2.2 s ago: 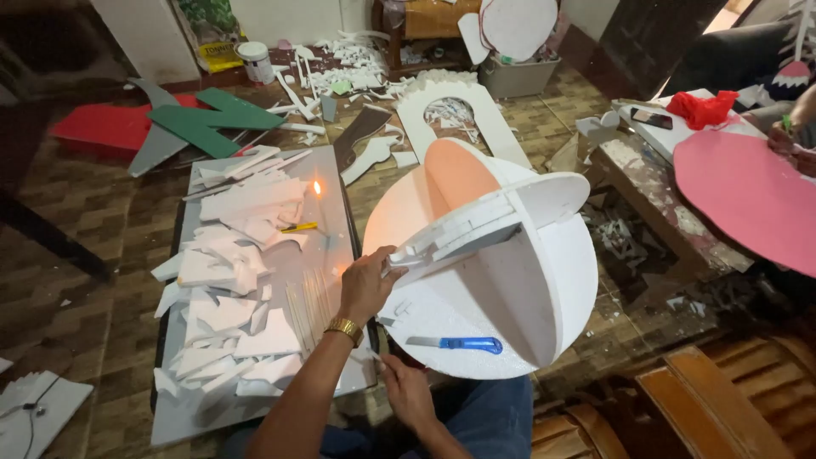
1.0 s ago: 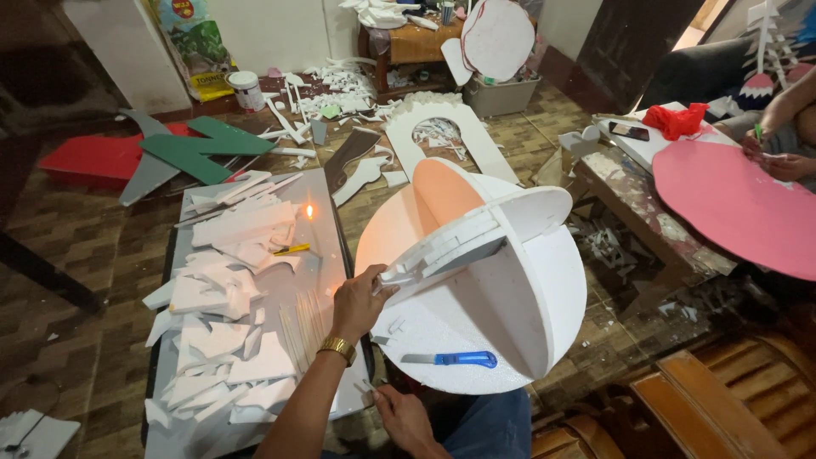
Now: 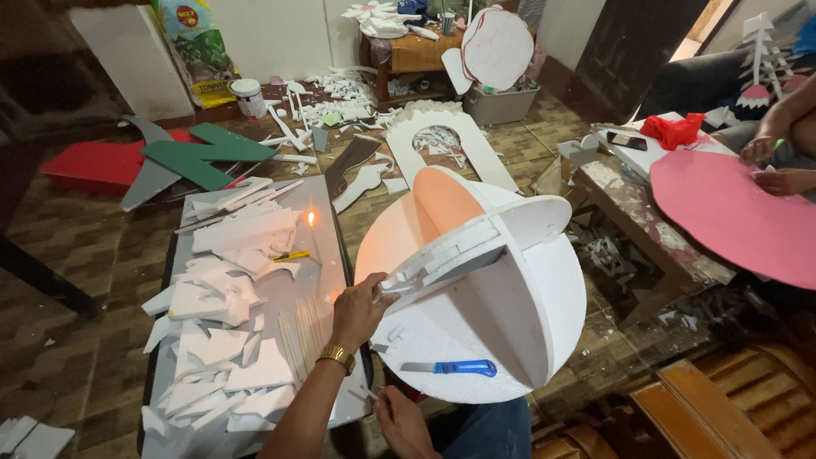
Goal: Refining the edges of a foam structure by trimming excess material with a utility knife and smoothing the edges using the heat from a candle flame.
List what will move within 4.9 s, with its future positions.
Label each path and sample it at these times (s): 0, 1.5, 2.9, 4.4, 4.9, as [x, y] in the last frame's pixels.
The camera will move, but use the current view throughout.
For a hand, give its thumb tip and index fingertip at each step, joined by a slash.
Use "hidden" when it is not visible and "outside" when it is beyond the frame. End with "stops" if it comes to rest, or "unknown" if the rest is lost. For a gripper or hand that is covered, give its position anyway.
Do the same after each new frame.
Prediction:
left hand: [396, 297]/[385, 279] [399, 289]/[391, 274] [397, 297]/[387, 276] [399, 289]/[390, 270] [329, 277]/[322, 276]
right hand: [380, 406]/[378, 408] [375, 409]/[373, 401] [374, 402]/[372, 405] [366, 365]/[360, 357] [325, 259]/[323, 251]

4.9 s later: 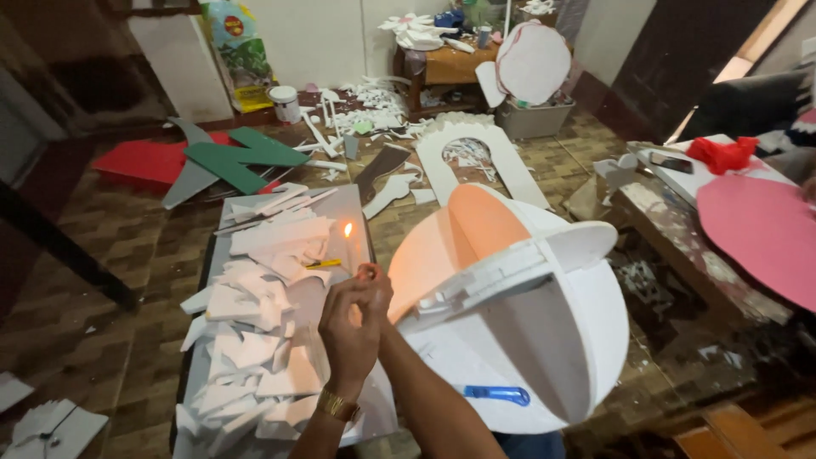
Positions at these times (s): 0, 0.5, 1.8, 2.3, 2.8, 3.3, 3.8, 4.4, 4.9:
small white glue stick: hidden [360, 242] [358, 241] [358, 239] [358, 241] [358, 241] [358, 242] [385, 222] [451, 279]
left hand: [376, 303]/[370, 301] [346, 317]/[339, 328] [416, 354]/[403, 334] [402, 344]/[408, 340] [408, 353]/[405, 338] [412, 351]/[404, 343] [409, 353]/[407, 342] [437, 331]/[414, 303] [435, 323]/[425, 312]
right hand: [363, 276]/[361, 268] [367, 255]/[362, 254] [369, 252]/[363, 253] [368, 251]/[362, 252] [368, 251]/[363, 254] [369, 251]/[364, 255] [369, 252]/[365, 253] [412, 236]/[405, 225] [463, 272]/[467, 266]

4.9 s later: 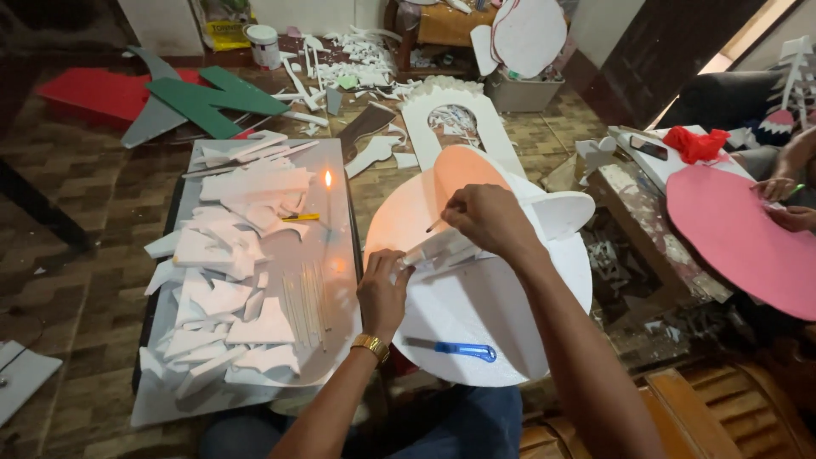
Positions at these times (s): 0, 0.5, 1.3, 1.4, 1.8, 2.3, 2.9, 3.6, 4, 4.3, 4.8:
small white glue stick: [435, 224] hidden hidden hidden hidden hidden hidden [446, 301] [459, 288] [462, 282] [464, 274]
right hand: [448, 218]/[451, 213] [428, 233]/[435, 236] [432, 247]/[439, 255] [434, 246]/[437, 256] [456, 235]/[479, 245] [507, 291]/[501, 301] [447, 279]/[443, 267] [456, 295]/[461, 285] [453, 276]/[455, 275] [453, 267]/[460, 269] [448, 264]/[465, 263]

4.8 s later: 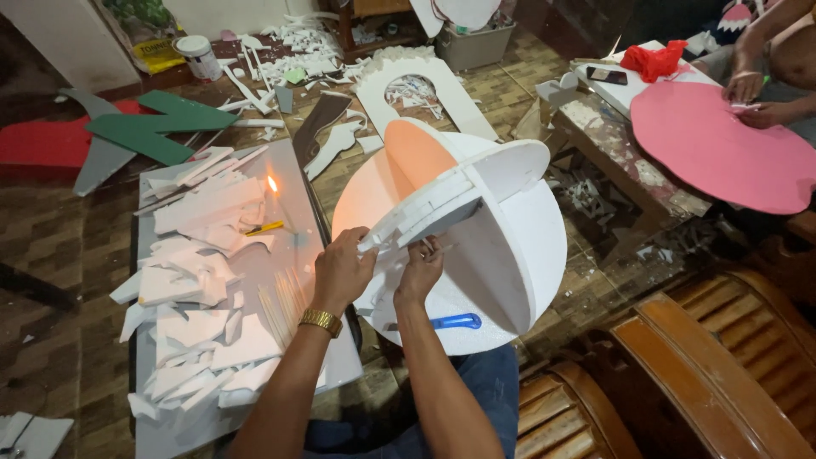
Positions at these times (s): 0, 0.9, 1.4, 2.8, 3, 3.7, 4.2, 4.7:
small white glue stick: [427, 246] hidden hidden [432, 273] [431, 272] [348, 220] [290, 183] [285, 183]
left hand: [375, 252]/[367, 236] [370, 271]/[365, 236] [377, 272]/[361, 232] [379, 265]/[357, 242] [375, 266]/[359, 251] [384, 265]/[366, 248] [365, 266]/[367, 274] [368, 260]/[369, 273]
right hand: [409, 239]/[427, 234] [415, 239]/[420, 239] [416, 234]/[421, 238] [418, 288]/[423, 282] [419, 287]/[422, 280] [425, 268]/[416, 260] [305, 188]/[307, 193] [296, 188]/[299, 191]

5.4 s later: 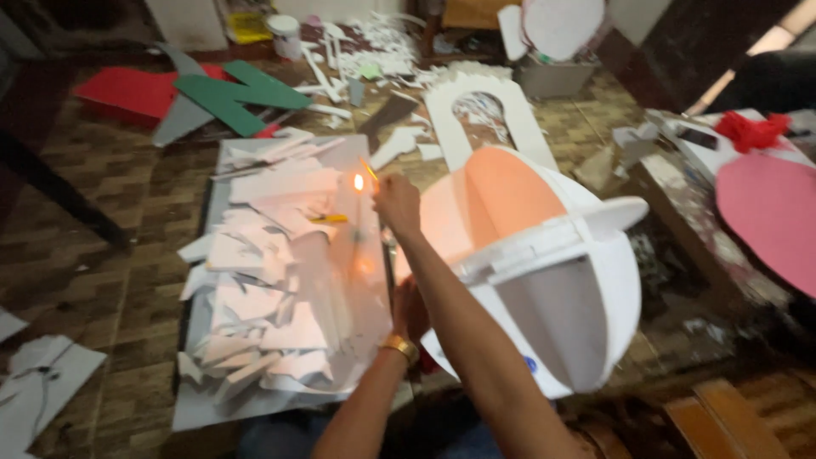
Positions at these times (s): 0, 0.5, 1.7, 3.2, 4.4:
small white glue stick: [372, 176] [509, 313] hidden [506, 315] [499, 323]
left hand: [429, 299]/[425, 298] [457, 293]/[443, 270] [454, 290]/[444, 269] [494, 282]/[495, 265] [504, 262]/[483, 246]
right hand: [378, 191]/[376, 193] [514, 334]/[509, 325] [485, 301]/[483, 297] [490, 324]/[488, 317] [486, 333]/[483, 325]

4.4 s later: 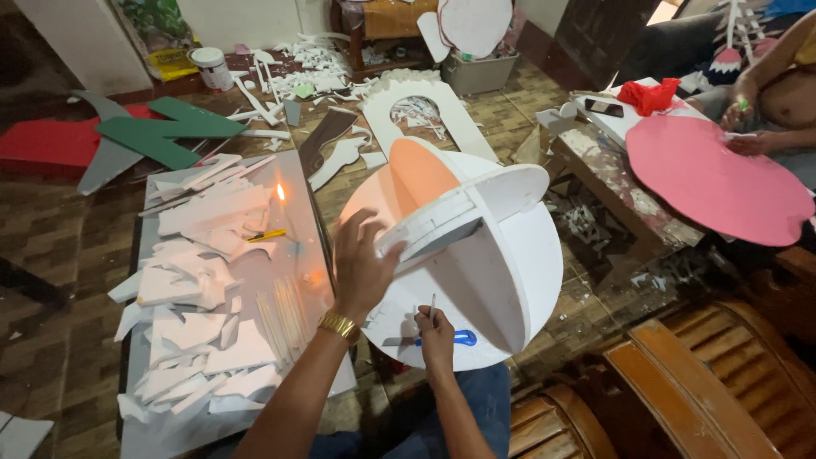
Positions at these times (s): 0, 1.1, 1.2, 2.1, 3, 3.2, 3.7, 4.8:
small white glue stick: [432, 306] [429, 314] [426, 315] [431, 315] [423, 318] stops
left hand: [407, 242]/[385, 230] [433, 254]/[430, 217] [422, 260]/[426, 233] [368, 283]/[346, 243] [381, 267]/[372, 254] [379, 266]/[369, 253] [370, 271]/[363, 260] [427, 267]/[415, 222]
right hand: [421, 318]/[418, 311] [419, 325]/[414, 322] [417, 329]/[412, 323] [421, 327]/[418, 322] [413, 332]/[408, 327] stops

